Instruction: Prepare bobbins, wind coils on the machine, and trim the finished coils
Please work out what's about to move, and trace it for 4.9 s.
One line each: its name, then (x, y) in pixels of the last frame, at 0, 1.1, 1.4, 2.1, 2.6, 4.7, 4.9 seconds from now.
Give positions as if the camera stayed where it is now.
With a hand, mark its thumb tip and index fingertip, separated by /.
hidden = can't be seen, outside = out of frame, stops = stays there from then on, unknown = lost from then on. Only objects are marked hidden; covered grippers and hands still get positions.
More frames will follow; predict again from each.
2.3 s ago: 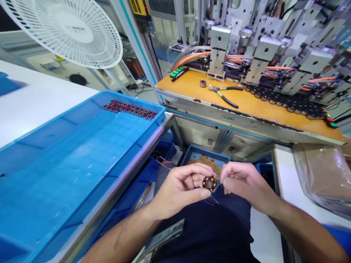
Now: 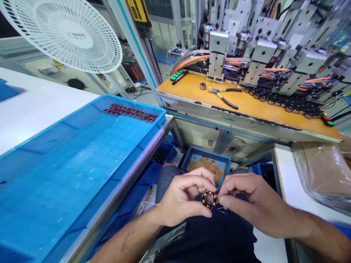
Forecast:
small copper-wound stator coil: (209, 199) (213, 193) (216, 187) (217, 192) (219, 179) hidden (207, 174)
left hand: (213, 222)/(216, 194) (217, 214)/(220, 190) (217, 209)/(219, 177) (204, 217)/(196, 193) (218, 188)/(218, 177) unknown
right hand: (219, 200)/(223, 212) (224, 191)/(219, 195) (227, 189)/(224, 193) (231, 189)/(226, 194) (231, 182)/(226, 186) unknown

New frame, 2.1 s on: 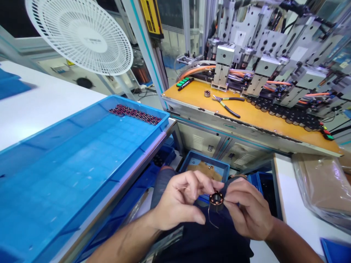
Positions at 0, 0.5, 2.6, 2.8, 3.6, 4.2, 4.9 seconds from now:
small copper-wound stator coil: (217, 201) (219, 187) hidden (207, 181) (207, 179) (219, 178) (214, 182)
left hand: (203, 226)/(196, 201) (218, 196)/(218, 185) unknown
right hand: (230, 198)/(225, 204) (231, 191)/(226, 196) unknown

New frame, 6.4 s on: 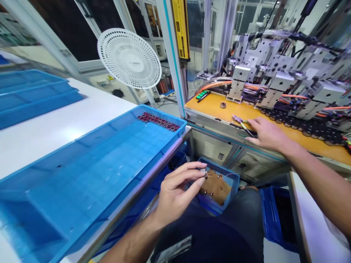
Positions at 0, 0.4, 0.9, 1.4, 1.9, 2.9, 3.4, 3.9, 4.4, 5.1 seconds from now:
small copper-wound stator coil: (203, 173) (214, 174) (212, 176) (212, 175) (211, 176) (210, 180) (209, 178) (180, 183) (135, 134) (145, 123)
wire cutters with black and green handles: (245, 126) (240, 206) (228, 203) (228, 202) (234, 199) (228, 201) (232, 194) (250, 111) (247, 113) (247, 110)
left hand: (202, 180)/(207, 177) (211, 181)/(217, 179) (210, 184)/(217, 180) (210, 183)/(217, 178) (209, 187)/(200, 177) (207, 190)/(202, 178) (205, 189)/(203, 173) (178, 181)/(181, 174) (138, 130)/(137, 130) (150, 121)/(146, 119)
right hand: (246, 138)/(247, 125) (237, 228)/(235, 196) (230, 230)/(229, 194) (226, 219)/(217, 203) (239, 225)/(236, 191) (232, 227)/(226, 193) (231, 212)/(223, 188) (250, 119)/(251, 111) (263, 105)/(273, 96) (245, 111)/(247, 112)

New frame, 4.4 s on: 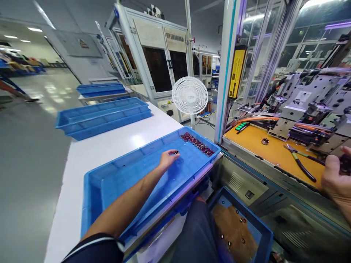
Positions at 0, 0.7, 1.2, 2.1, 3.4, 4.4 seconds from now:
small copper-wound stator coil: (176, 153) (185, 143) hidden hidden hidden hidden
small copper-wound stator coil: (265, 141) (265, 141) (265, 141) (275, 206) outside outside
wire cutters with black and green handles: (299, 158) (298, 154) (300, 156) (334, 172) (315, 171) (315, 171)
left hand: (179, 150)/(179, 149) (189, 142)/(186, 140) (248, 141)/(247, 132) (284, 217)/(268, 170) outside/(265, 234) outside
right hand: (329, 156)/(344, 145) (296, 155)/(298, 155) (294, 157)/(297, 156) (342, 176)/(334, 166) outside outside

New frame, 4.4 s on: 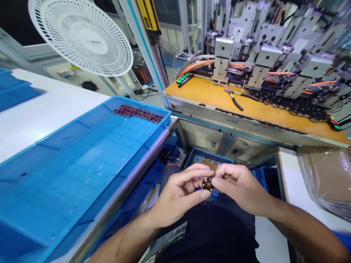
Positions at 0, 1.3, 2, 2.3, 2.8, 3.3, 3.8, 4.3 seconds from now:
small copper-wound stator coil: (208, 183) (207, 194) (211, 200) (210, 202) (210, 204) (210, 196) (213, 192) (216, 183)
left hand: (210, 194)/(214, 176) (206, 208)/(212, 185) (211, 217)/(217, 190) (214, 225)/(219, 193) (207, 224)/(219, 200) (209, 214)/(217, 192) (217, 208)/(220, 185) (214, 194)/(214, 181)
right hand: (210, 180)/(218, 189) (212, 181)/(222, 188) (218, 196)/(222, 206) (220, 200)/(223, 210) (224, 205)/(217, 196) (221, 201)/(216, 197) (224, 191)/(220, 193) (229, 184)/(224, 188)

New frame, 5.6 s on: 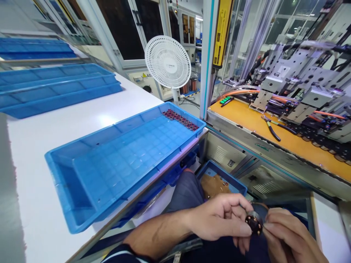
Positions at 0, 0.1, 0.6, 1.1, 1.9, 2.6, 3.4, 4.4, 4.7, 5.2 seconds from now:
small copper-wound stator coil: (253, 222) (252, 212) (256, 226) (260, 209) (253, 203) (261, 199) (255, 205) (244, 192) (231, 178) (240, 179)
wire cutters with black and green handles: (271, 126) (271, 126) (271, 126) (271, 126) (271, 126) (271, 126) (271, 126) (270, 124) (268, 131) (252, 224)
left hand: (250, 233)/(253, 221) (250, 227)/(249, 210) (248, 211)/(255, 224) (246, 211)/(244, 194) (256, 216)/(253, 199) (236, 177)/(239, 173) (254, 214)/(262, 204) (239, 199)/(250, 199) (229, 185)/(236, 182) (237, 187)/(247, 185)
right hand: (268, 229)/(265, 231) (268, 221)/(266, 220) (272, 230)/(266, 232) (272, 212)/(270, 217) (263, 206)/(264, 217) (257, 206)/(262, 196) (263, 212)/(263, 213) (269, 129)/(276, 121) (265, 138)/(272, 134) (252, 247)/(254, 211)

